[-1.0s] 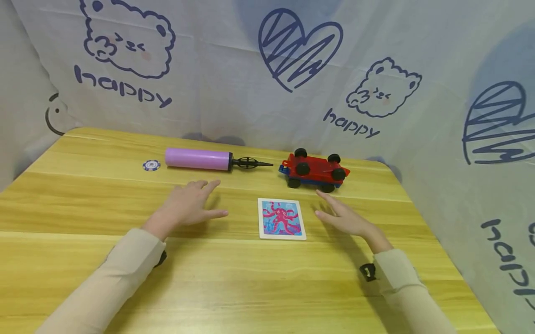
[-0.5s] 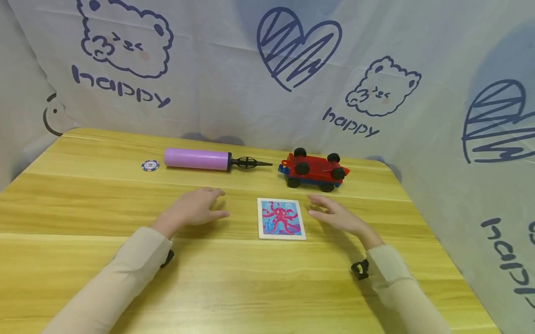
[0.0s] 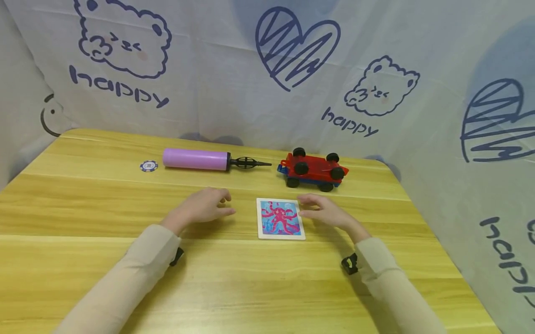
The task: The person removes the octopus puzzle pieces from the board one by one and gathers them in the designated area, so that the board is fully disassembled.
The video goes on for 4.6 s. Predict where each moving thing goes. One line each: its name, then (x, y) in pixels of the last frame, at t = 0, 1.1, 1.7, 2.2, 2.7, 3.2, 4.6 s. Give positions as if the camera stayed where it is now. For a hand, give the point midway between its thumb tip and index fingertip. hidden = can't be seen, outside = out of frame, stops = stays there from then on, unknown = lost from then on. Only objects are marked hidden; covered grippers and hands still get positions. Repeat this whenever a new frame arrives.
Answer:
left hand: (233, 204) (247, 204) (253, 204) (257, 202) (262, 204) stops
right hand: (295, 203) (281, 206) stops

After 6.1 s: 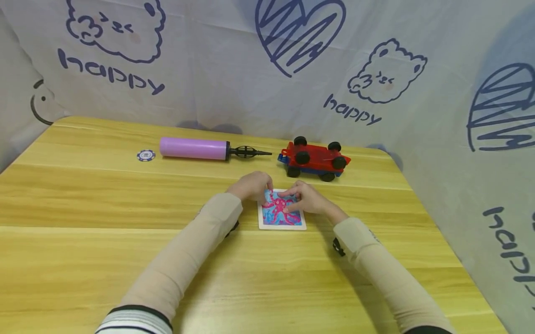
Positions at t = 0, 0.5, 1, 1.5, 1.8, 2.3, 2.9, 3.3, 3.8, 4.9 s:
blue and pink puzzle piece: (268, 197) (268, 196) (267, 196) (263, 193) (256, 190) (238, 187) (223, 186) (214, 183) (208, 186) (207, 188)
left hand: (267, 196) (267, 195) (268, 188) (263, 185) (256, 182) (240, 178) (225, 177) (216, 175) (210, 179) (220, 177)

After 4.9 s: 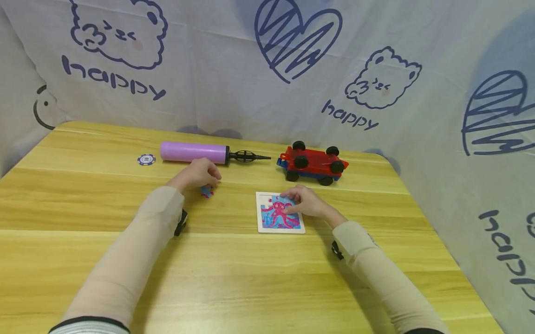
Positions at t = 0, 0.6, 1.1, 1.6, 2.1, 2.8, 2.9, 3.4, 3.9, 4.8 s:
left hand: (220, 180) (243, 180) (259, 187) (271, 196) (271, 200) (272, 201) (272, 201) (271, 201) (271, 201) (274, 196)

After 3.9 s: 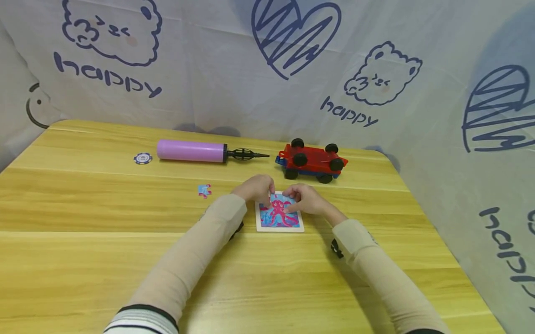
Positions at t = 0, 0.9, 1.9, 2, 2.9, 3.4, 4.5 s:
blue and pink puzzle piece: (278, 198) (279, 196) (274, 194) (273, 194) (250, 187) (234, 184) (223, 188)
left hand: (270, 199) (272, 195) (269, 190) (268, 190) (245, 183) (230, 180) (219, 183)

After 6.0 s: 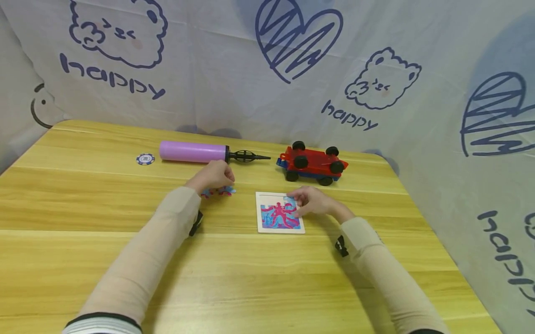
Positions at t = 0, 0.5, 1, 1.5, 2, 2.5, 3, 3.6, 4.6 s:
left hand: (234, 183) (247, 184) (263, 189) (275, 195) (280, 199) (282, 202) (282, 202) (283, 202) (285, 197)

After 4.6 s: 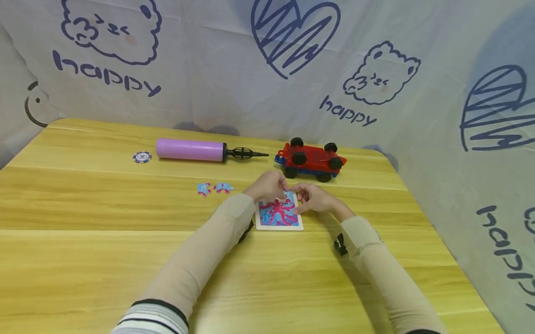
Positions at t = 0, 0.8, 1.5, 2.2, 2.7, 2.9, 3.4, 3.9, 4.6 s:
blue and pink puzzle piece: (289, 197) (289, 195) (277, 191) (258, 186) (248, 186) (247, 187) (244, 188) stops
left hand: (283, 194) (285, 190) (273, 186) (254, 179) (246, 180) (244, 181) (240, 182) (242, 181) (251, 186)

